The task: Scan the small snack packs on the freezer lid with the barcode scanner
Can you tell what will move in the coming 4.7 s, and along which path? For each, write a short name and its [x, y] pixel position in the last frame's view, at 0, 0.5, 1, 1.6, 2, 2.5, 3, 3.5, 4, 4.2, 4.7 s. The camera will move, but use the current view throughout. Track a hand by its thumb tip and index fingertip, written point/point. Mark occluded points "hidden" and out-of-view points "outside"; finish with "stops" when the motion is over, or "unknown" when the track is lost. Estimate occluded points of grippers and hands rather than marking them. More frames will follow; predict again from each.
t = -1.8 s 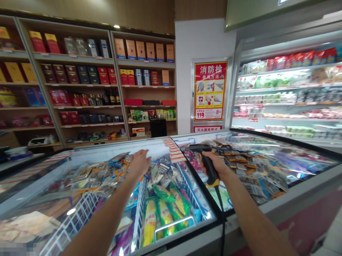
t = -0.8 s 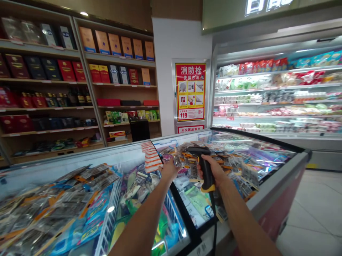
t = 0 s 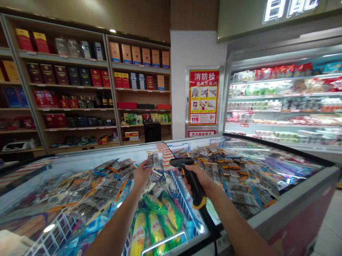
black and yellow barcode scanner: [192, 180] [190, 183] [216, 166] [211, 167] [209, 166] [201, 171] [176, 184] [175, 185] [203, 167] [209, 167] [208, 166]
small clear snack pack: [154, 161] [152, 161] [135, 165] hidden hidden hidden hidden hidden hidden hidden hidden
small cream-edged snack pack: hidden hidden hidden hidden [188, 168] [166, 158] [142, 160] [141, 158] [125, 169] hidden hidden
left hand: [150, 168]/[148, 161] [148, 168]/[146, 161] [134, 165]/[132, 159] [165, 165]/[163, 156] [179, 168]/[176, 160] [162, 161]/[161, 158] [138, 166]/[136, 166] [140, 165]/[140, 161] [116, 168]/[108, 161] [147, 169]/[148, 162] [149, 164]/[149, 161]
right hand: [187, 167]/[184, 175] [185, 169]/[182, 176] [213, 156]/[211, 162] [206, 157]/[205, 163] [207, 155]/[204, 161] [198, 160]/[195, 167] [173, 169]/[168, 176] [171, 169]/[166, 177] [200, 156]/[197, 161] [206, 156]/[202, 161] [206, 155]/[203, 159]

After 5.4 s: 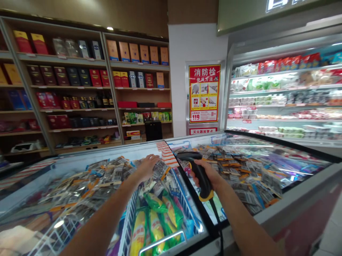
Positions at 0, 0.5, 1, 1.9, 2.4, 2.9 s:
black and yellow barcode scanner: [199, 174] [183, 184] [205, 168] [219, 169] [198, 179] [196, 181]
small orange-edged snack pack: [160, 169] [139, 172] [125, 173] hidden hidden hidden
left hand: [150, 169]/[162, 160] [126, 170]/[143, 160] [111, 169]/[128, 162] unknown
right hand: [194, 161]/[191, 169] [176, 174]/[174, 181] [200, 158]/[199, 166] [217, 157]/[212, 161] [194, 166]/[190, 174] [192, 167]/[187, 174]

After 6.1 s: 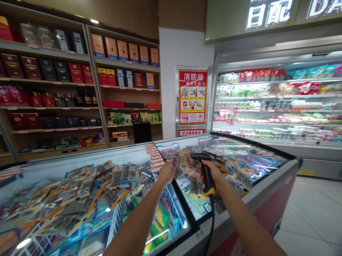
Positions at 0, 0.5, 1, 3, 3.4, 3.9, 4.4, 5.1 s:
black and yellow barcode scanner: [206, 172] [196, 176] [176, 188] [173, 190] [168, 193] [181, 178] [195, 173] [214, 171]
small orange-edged snack pack: hidden hidden hidden [134, 163] [133, 165] [132, 172] hidden hidden
right hand: [202, 161]/[200, 167] [192, 164]/[191, 173] [171, 175]/[168, 182] [167, 176]/[164, 183] [162, 178]/[159, 186] [176, 166]/[175, 175] [191, 162]/[191, 169] [210, 161]/[208, 166]

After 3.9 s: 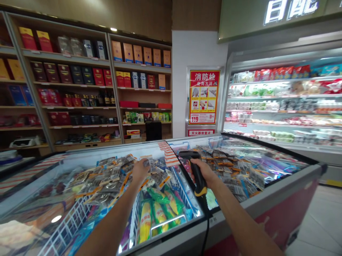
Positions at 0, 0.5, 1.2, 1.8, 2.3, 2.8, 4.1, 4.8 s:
black and yellow barcode scanner: [196, 171] [209, 168] [226, 168] [212, 173] [204, 175] [218, 167] [233, 170] [231, 176]
small orange-edged snack pack: hidden hidden [197, 161] [177, 156] [166, 154] [152, 162] hidden hidden
left hand: [147, 166]/[146, 160] [167, 177]/[163, 171] [195, 166]/[194, 160] [175, 162]/[175, 155] [162, 162]/[162, 154] [149, 161]/[149, 155] [196, 163]/[197, 158] [192, 162]/[191, 156]
right hand: [191, 161]/[190, 168] [205, 158]/[204, 164] [222, 158]/[220, 163] [208, 163]/[207, 170] [199, 164]/[198, 172] [214, 158]/[213, 164] [229, 159]/[227, 164] [226, 165]/[224, 171]

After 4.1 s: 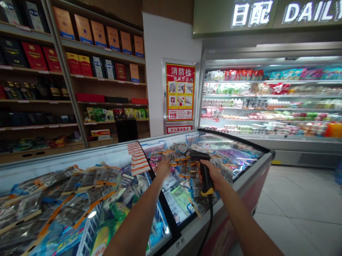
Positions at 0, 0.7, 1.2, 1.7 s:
black and yellow barcode scanner: [205, 172] [202, 181] [171, 185] [178, 166]
small orange-edged snack pack: hidden [168, 160] [145, 160] [137, 164]
left hand: [169, 166]/[170, 160] [164, 165]/[164, 159] [138, 168]/[139, 159] [131, 172]/[133, 165]
right hand: [200, 161]/[199, 166] [197, 168]/[195, 175] [166, 171]/[164, 177] [173, 154]/[171, 161]

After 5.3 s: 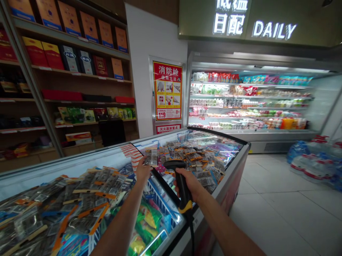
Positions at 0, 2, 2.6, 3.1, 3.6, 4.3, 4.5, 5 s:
black and yellow barcode scanner: [181, 183] [185, 188] [188, 176] [195, 174] [198, 176] [187, 184] [185, 185] [184, 179]
small orange-edged snack pack: hidden [152, 159] [111, 175] hidden hidden hidden hidden hidden
small blue-edged snack pack: hidden hidden hidden hidden [168, 164] [154, 160] [149, 158] [110, 172]
left hand: [149, 166]/[146, 157] [148, 167]/[147, 159] [106, 174]/[106, 167] [157, 163]/[157, 155] [166, 165]/[168, 162] unknown
right hand: [177, 170]/[174, 177] [181, 172]/[178, 179] [184, 164]/[183, 170] [191, 162]/[189, 168] [194, 164]/[193, 170] [183, 168]/[181, 176] [181, 168]/[178, 176] [180, 165]/[179, 172]

